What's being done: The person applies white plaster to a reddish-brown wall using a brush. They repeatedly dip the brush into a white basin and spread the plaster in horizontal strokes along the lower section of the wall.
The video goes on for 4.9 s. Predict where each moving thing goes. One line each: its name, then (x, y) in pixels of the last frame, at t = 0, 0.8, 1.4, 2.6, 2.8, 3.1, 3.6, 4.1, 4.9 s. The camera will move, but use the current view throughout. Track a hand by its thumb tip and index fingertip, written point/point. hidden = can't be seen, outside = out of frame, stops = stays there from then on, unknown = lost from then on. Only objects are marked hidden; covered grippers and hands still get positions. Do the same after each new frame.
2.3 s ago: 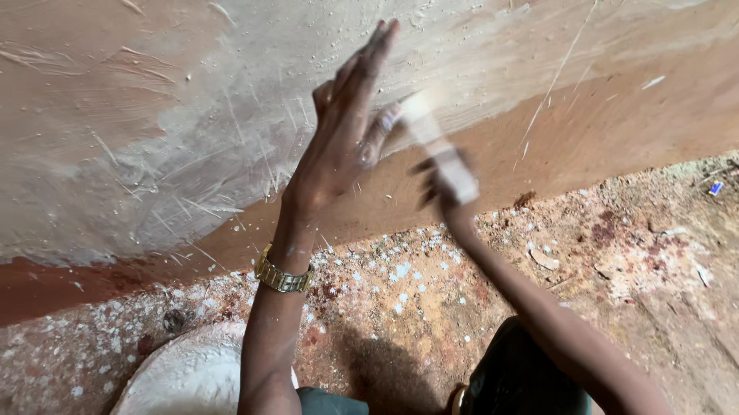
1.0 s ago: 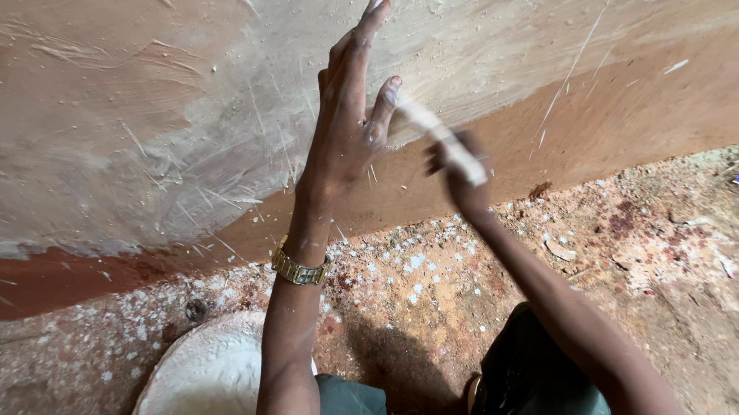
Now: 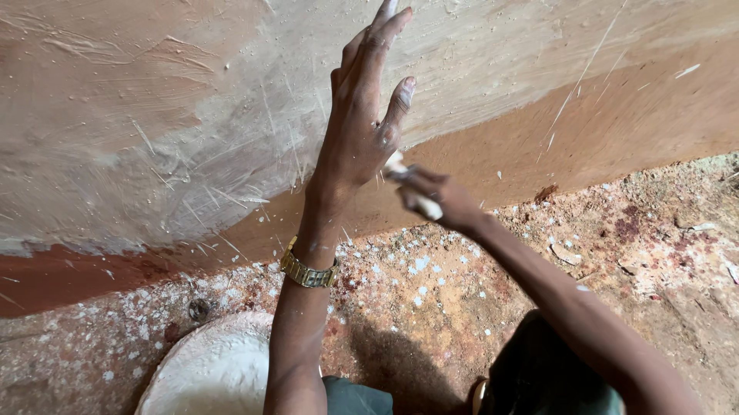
plaster-covered paintbrush: (406, 182) (425, 235) (298, 343) (479, 235) (503, 196) (412, 207) (528, 188) (369, 238) (437, 180)
left hand: (411, 82)/(400, 23) (439, 102)/(447, 72) outside/(201, 365) (396, 206)/(394, 208) (408, 140)/(434, 132) (349, 77)/(345, 53) (371, 102)/(374, 75) (354, 99)/(357, 73) (314, 175)/(302, 151)
right hand: (401, 202)/(383, 180) (429, 247)/(421, 234) (308, 327)/(300, 334) (511, 248)/(495, 240) (512, 228)/(509, 219) (422, 229)/(422, 218) (533, 204)/(531, 193) (375, 251)/(372, 243) (439, 207)/(428, 202)

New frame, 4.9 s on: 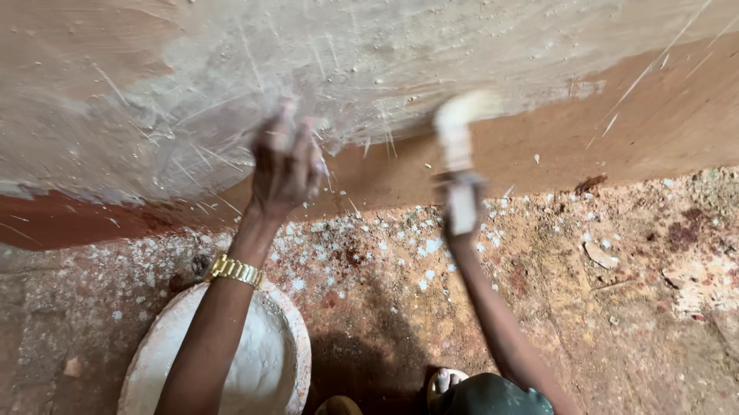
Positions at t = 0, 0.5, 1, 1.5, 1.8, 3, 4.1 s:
plaster-covered paintbrush: (458, 159) (501, 145) (410, 157) (613, 146) (489, 171) (302, 282) (433, 183)
left hand: (315, 141)/(299, 113) (303, 128)/(273, 96) (269, 160)/(265, 121) (313, 163)/(325, 122) (274, 260)/(285, 219) (240, 346)/(242, 333) (353, 87)/(335, 54)
right hand: (456, 190)/(445, 182) (499, 175)/(492, 162) (406, 185)/(404, 179) (607, 174)/(611, 166) (491, 209)/(496, 193) (321, 262)/(309, 267) (438, 209)/(441, 186)

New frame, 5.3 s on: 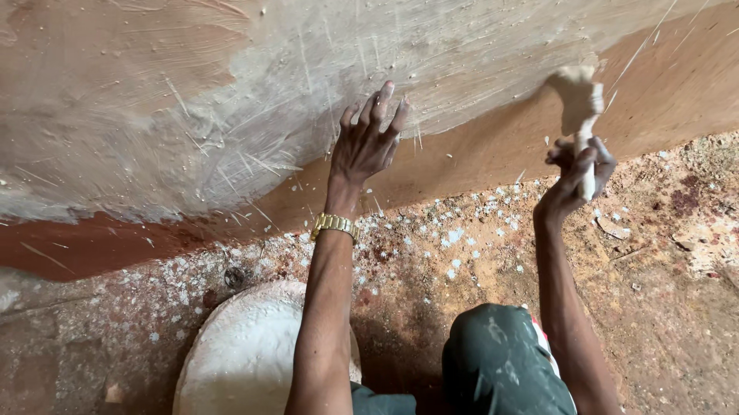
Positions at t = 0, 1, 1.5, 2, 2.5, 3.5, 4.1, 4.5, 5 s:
plaster-covered paintbrush: (583, 129) (593, 145) (430, 198) (565, 152) (521, 164) (320, 345) (288, 309) (329, 258) (542, 183)
left hand: (397, 130)/(404, 104) (383, 143)/(405, 125) (358, 162)/(373, 138) (370, 157)/(389, 137) (365, 155)/(376, 137) (226, 395)/(179, 381) (228, 384)/(186, 383) (257, 353)/(247, 345) (392, 187)/(389, 172)
right hand: (586, 153)/(584, 141) (579, 170)/(587, 150) (451, 218)/(445, 207) (546, 174)/(552, 156) (528, 179)/(516, 168) (341, 340)/(336, 337) (285, 303)/(292, 307) (357, 233)/(349, 245) (573, 205)/(552, 197)

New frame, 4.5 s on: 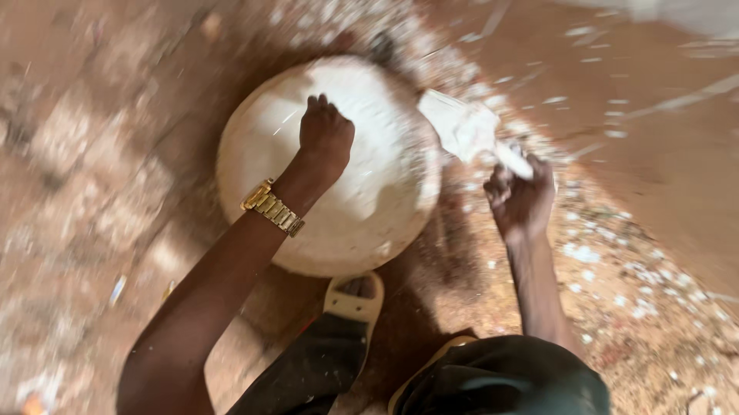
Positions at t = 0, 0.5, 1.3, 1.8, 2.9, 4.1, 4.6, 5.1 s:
plaster-covered paintbrush: (483, 141) outside (725, 250) outside outside (634, 161) outside outside
left hand: (336, 134)/(335, 117) (673, 177)/(689, 153) (667, 148)/outside (738, 160)/outside (678, 105)/outside (679, 97)/outside (676, 117)/outside (725, 148)/outside
right hand: (537, 155)/(515, 154) outside (714, 299)/(723, 270) outside (692, 237)/(724, 223) (610, 191)/(624, 172) outside (728, 282)/(736, 267)

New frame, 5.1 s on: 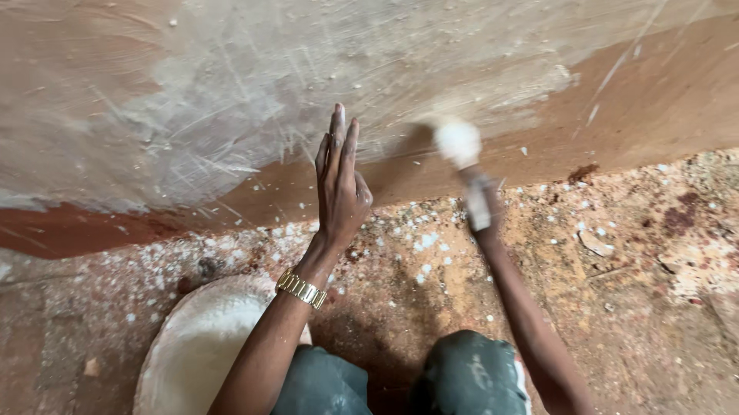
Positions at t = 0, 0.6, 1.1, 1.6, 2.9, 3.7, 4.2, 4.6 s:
plaster-covered paintbrush: (466, 167) (438, 165) (482, 157) (353, 161) (384, 205) (317, 232) (520, 188) (304, 218)
left hand: (346, 171)/(352, 120) (383, 180)/(395, 145) (341, 150)/(342, 149) (300, 128)/(303, 112) (278, 192)/(278, 173) (243, 185)/(251, 168) (261, 183)/(265, 164) (244, 183)/(245, 172)
right hand: (467, 187)/(462, 178) (432, 193)/(440, 180) (488, 183)/(487, 166) (360, 179)/(346, 167) (384, 221)/(378, 213) (327, 240)/(315, 231) (508, 198)/(520, 180) (311, 229)/(307, 235)

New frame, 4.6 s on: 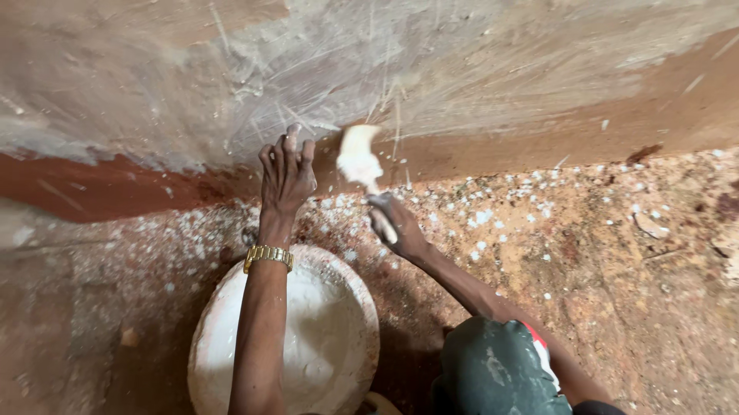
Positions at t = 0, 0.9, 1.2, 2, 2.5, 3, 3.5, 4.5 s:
plaster-covered paintbrush: (369, 184) (369, 265) (328, 325) (353, 286) (493, 146) (451, 103) (437, 147) (426, 164)
left hand: (302, 146)/(311, 132) (312, 228)/(311, 189) (279, 267)/(272, 233) (255, 246)/(237, 209) (339, 103)/(322, 61) (358, 118)/(347, 79) (331, 116)/(321, 78) (326, 102)/(315, 64)
right hand: (377, 197)/(371, 203) (391, 274)/(381, 263) (348, 341)/(336, 324) (359, 290)/(354, 287) (496, 147)/(482, 144) (462, 122)/(444, 105) (451, 174)/(433, 165) (440, 185)/(425, 173)

